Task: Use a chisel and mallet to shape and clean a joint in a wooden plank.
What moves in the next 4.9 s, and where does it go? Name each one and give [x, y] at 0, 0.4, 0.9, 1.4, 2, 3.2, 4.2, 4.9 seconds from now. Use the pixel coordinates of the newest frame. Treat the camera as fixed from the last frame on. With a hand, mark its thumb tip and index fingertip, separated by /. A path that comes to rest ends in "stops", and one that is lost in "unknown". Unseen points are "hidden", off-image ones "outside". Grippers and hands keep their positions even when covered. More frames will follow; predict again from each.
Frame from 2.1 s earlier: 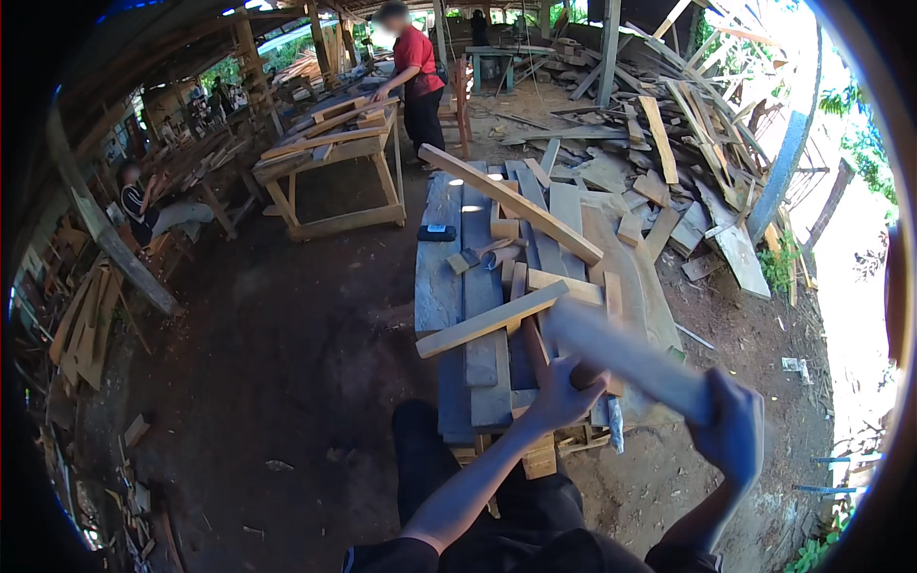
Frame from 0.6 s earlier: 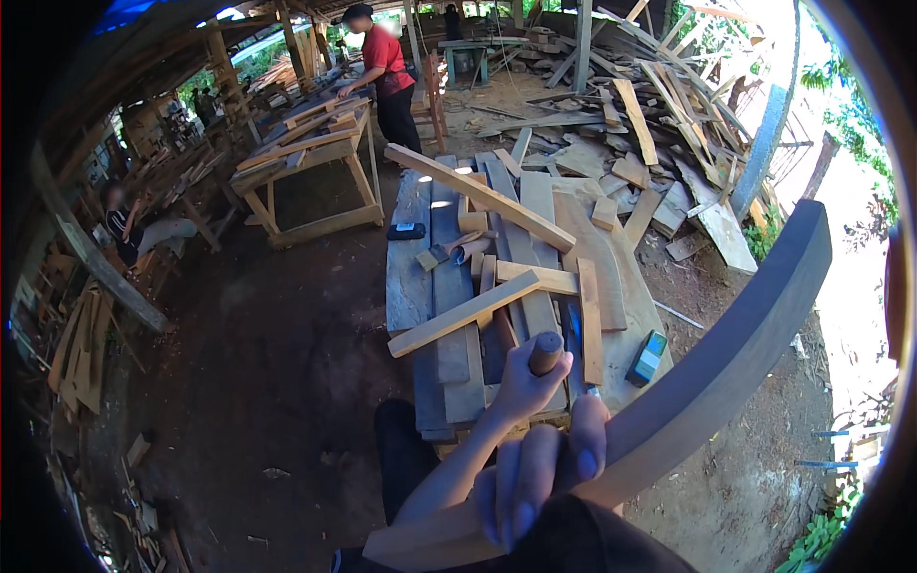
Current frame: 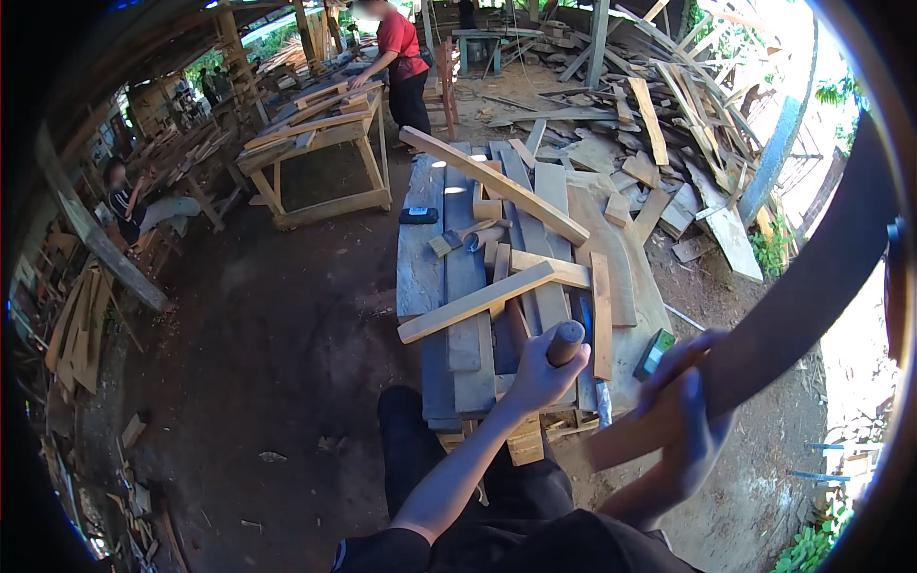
wooden beam used as mallet: [781, 329] [640, 318] [707, 277] [709, 246] [628, 284] [639, 274] [668, 264] [696, 255]
right hand: [688, 367]/[696, 341] [692, 350]/[707, 327] [685, 342]/[698, 327] [698, 313]/[719, 308] [671, 337]/[686, 311] [676, 324]/[690, 300] [680, 324]/[692, 303] [686, 312]/[699, 295]

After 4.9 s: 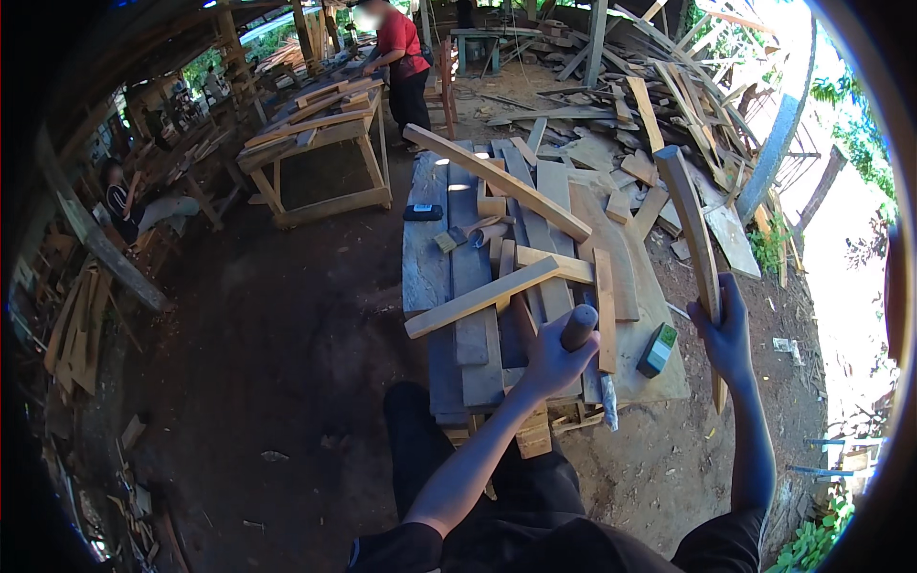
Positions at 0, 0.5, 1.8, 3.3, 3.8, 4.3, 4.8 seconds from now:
wooden beam used as mallet: [699, 251] [692, 265] [627, 274] [752, 290] [732, 294] [630, 294] [735, 304]
chisel with round wooden handle: [577, 329] [557, 316] [575, 313] [582, 312] [589, 318] [590, 322] [616, 327]
left hand: [597, 333]/[586, 338] [583, 320]/[571, 330] [593, 320]/[582, 327] [602, 332]/[592, 335] [608, 334]/[596, 336] [605, 335]/[598, 333] [627, 340]/[620, 335]
right hand: [690, 306]/[703, 289] [689, 318]/[701, 301] [654, 332]/[661, 318] [758, 224]/[756, 219] [719, 225]/[720, 233] [670, 314]/[679, 303] [726, 268]/[723, 262]

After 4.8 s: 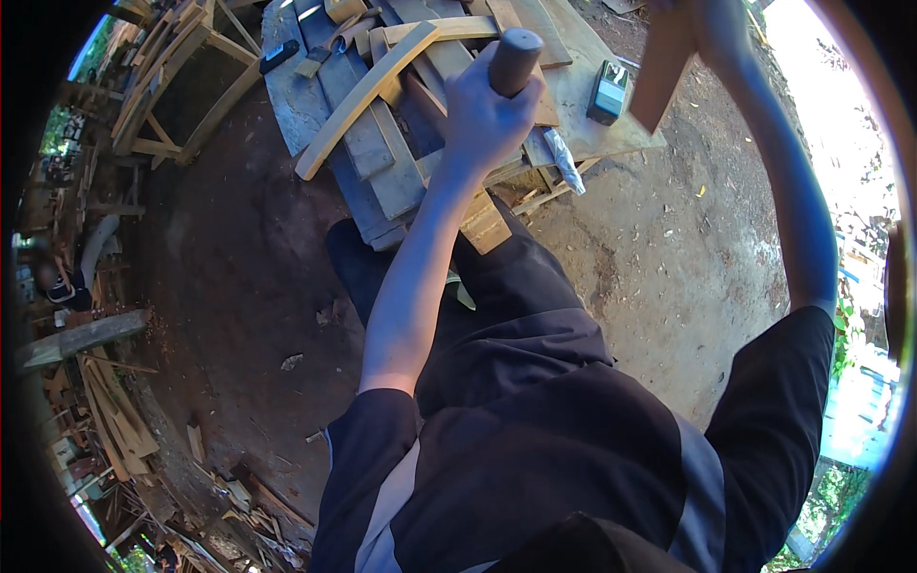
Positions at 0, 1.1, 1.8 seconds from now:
wooden beam used as mallet: [676, 17] [599, 16] [643, 16]
chisel with round wooden handle: [512, 66] [449, 62] [434, 80]
left hand: [534, 78]/[521, 74] [481, 72]/[473, 81] [470, 82]/[459, 93]
right hand: outside [597, 42]/[598, 22] outside

